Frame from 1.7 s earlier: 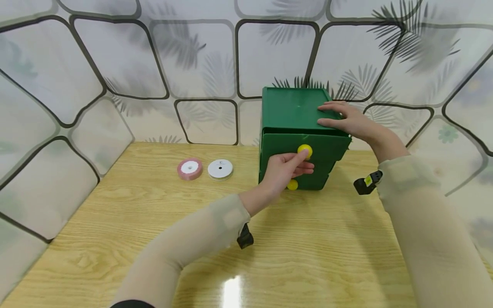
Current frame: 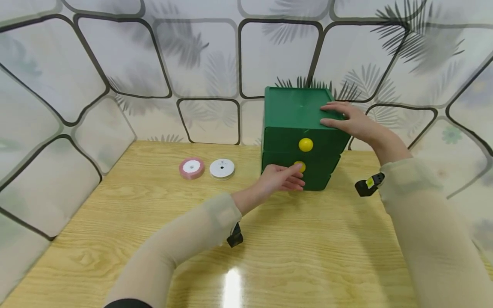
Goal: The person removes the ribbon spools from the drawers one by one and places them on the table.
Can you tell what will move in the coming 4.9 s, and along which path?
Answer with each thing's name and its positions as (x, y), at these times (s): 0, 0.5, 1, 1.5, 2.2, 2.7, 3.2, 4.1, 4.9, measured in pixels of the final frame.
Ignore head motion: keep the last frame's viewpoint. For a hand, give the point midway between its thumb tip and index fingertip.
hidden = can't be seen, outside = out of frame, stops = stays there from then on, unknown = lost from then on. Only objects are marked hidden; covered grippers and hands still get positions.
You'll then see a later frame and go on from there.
green drawer with yellow knob: (301, 163) (301, 163) (301, 162) (301, 167) (304, 176) (305, 185) (307, 193) stops
left hand: (301, 171) (302, 172) (304, 170) (305, 174) (308, 193) (310, 208) (312, 219) (305, 225) (295, 175)

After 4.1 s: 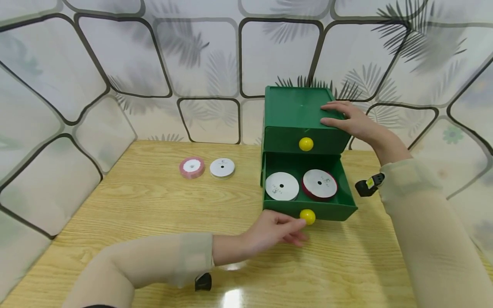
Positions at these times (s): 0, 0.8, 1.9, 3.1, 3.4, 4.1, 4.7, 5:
left hand: (306, 224) (295, 174) (292, 180) (299, 180) (295, 183) (291, 186) stops

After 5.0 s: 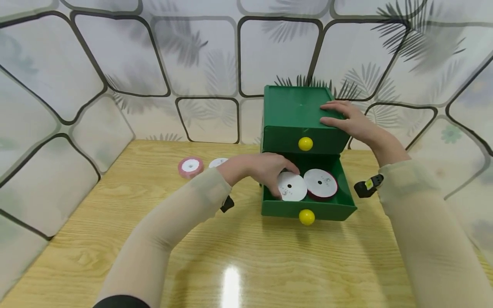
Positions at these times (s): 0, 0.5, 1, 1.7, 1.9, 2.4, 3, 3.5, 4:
white spool with pale ribbon: (291, 187) (291, 179) (288, 177) (275, 169) (264, 166) (230, 167) (203, 174) (191, 181) (181, 186)
left hand: (291, 186) (292, 179) (289, 176) (275, 168) (264, 166) (230, 167) (204, 174) (192, 180) (183, 185)

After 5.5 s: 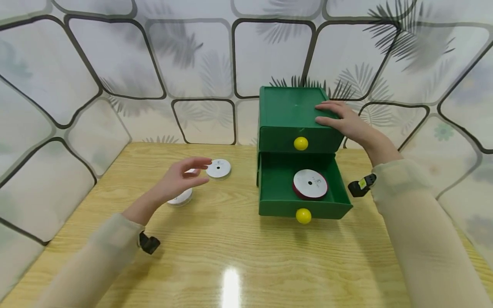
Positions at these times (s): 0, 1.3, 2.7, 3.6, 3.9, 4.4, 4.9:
white spool with red ribbon: (310, 184) (310, 184) (311, 185) (313, 184) (314, 181) (307, 177) (290, 171)
left hand: (210, 170) (308, 173) (312, 183) (313, 184) (313, 180) (306, 176) (290, 171)

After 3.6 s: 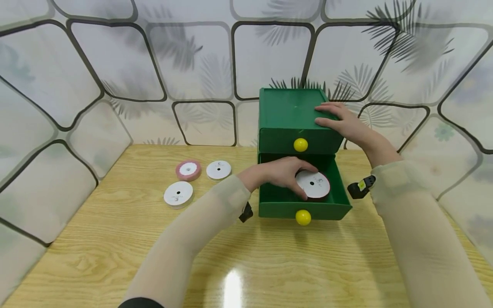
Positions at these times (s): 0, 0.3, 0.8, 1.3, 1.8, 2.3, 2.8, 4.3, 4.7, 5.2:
white spool with red ribbon: (313, 185) (314, 182) (306, 178) (289, 172) (256, 171) (225, 180) (216, 191) (214, 197) stops
left hand: (313, 185) (313, 181) (306, 177) (289, 172) (256, 171) (226, 180) (216, 191) (216, 196) (219, 188) (231, 198)

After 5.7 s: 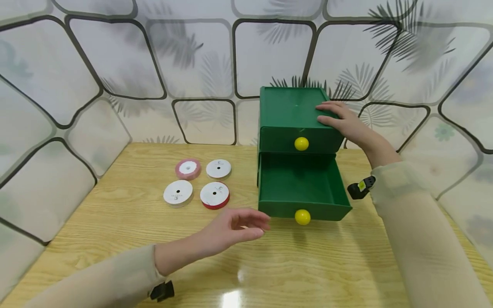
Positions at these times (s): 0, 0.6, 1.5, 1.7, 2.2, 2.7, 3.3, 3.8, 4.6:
green drawer with yellow knob: (303, 194) (303, 194) (304, 193) (304, 193) (300, 186) (298, 174) (297, 166) stops
left hand: (266, 225) (290, 223) (307, 216) (307, 214) (304, 203) (302, 185) (299, 171) (298, 167) (294, 188)

